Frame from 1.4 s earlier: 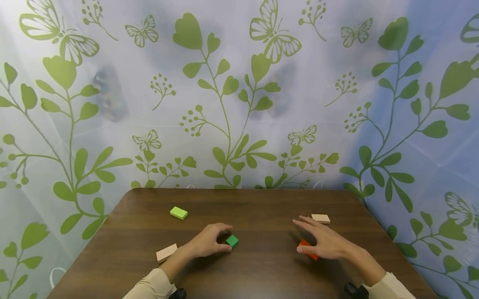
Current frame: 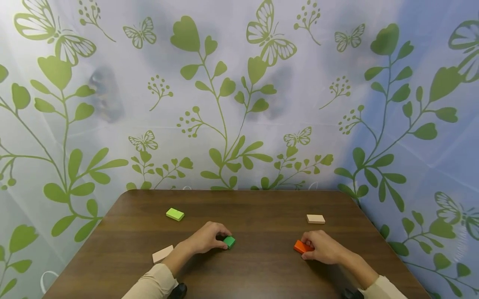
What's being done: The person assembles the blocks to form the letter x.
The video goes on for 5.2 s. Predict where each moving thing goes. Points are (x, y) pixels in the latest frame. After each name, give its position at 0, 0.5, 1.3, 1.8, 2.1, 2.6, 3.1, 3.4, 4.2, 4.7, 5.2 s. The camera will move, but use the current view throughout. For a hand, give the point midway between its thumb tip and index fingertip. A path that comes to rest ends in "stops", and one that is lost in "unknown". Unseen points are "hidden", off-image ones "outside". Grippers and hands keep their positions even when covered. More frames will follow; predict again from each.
red-orange rectangular block: (303, 248) (299, 244) (286, 238) (280, 241) (273, 242) (264, 245) (254, 244) (248, 246) (242, 247) stops
right hand: (305, 254) (302, 249) (288, 243) (282, 244) (275, 246) (266, 249) (256, 249) (250, 251) (244, 253) stops

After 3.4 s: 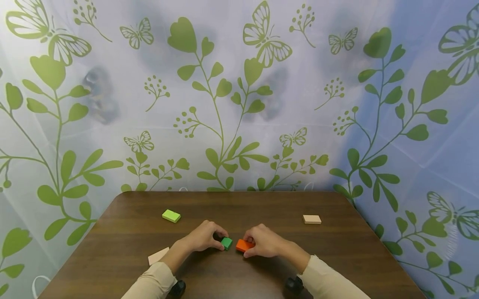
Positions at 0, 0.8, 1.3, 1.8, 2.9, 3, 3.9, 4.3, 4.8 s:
left hand: (230, 245) (230, 245) (231, 245) (231, 245) (231, 245) (231, 245) (204, 236) (178, 240) (169, 257)
right hand: (247, 252) (241, 253) (240, 252) (239, 252) (239, 248) (240, 246) (233, 242) stops

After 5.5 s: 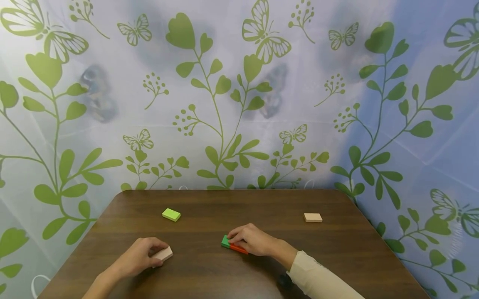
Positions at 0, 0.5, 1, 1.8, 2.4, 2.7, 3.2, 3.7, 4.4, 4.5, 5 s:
pale wooden rectangular block: (162, 255) (174, 252) (185, 249) (197, 249) (208, 252) (211, 252) (215, 252) (217, 250) stops
left hand: (169, 257) (180, 254) (191, 251) (203, 251) (214, 253) (217, 254) (221, 255) (224, 254) stops

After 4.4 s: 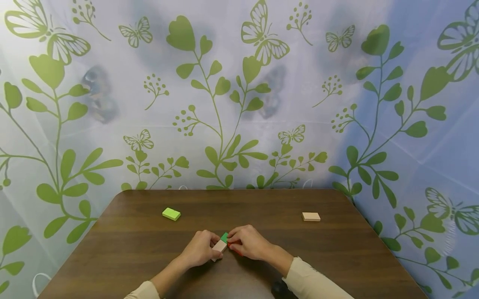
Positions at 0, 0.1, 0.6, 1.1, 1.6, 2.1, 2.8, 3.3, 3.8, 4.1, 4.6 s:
right hand: (231, 246) (231, 246) (231, 246) (231, 246) (231, 246) (232, 244) (232, 243) (240, 231) (255, 219) (263, 214) (271, 209)

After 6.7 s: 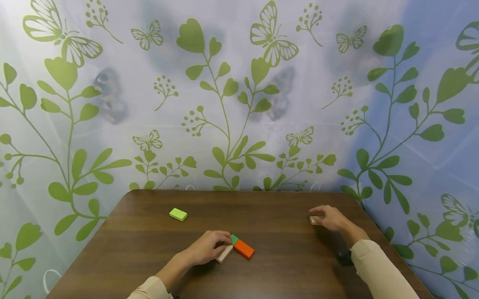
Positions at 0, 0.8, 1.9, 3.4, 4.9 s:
pale wooden rectangular block: (317, 220) (315, 221) (299, 216) (274, 218) (245, 229)
right hand: (316, 218) (317, 223) (300, 219) (275, 221) (247, 232)

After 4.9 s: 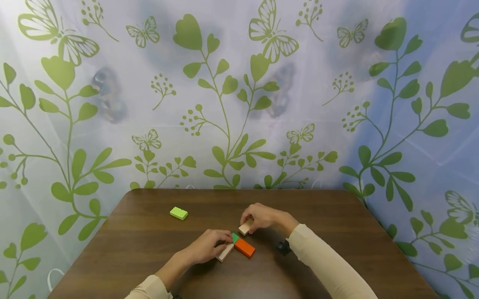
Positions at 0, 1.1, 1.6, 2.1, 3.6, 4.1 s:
left hand: (234, 246) (234, 245) (234, 245) (235, 246) (185, 216) (179, 211)
right hand: (248, 231) (242, 234) (241, 234) (240, 232) (243, 240) (243, 240)

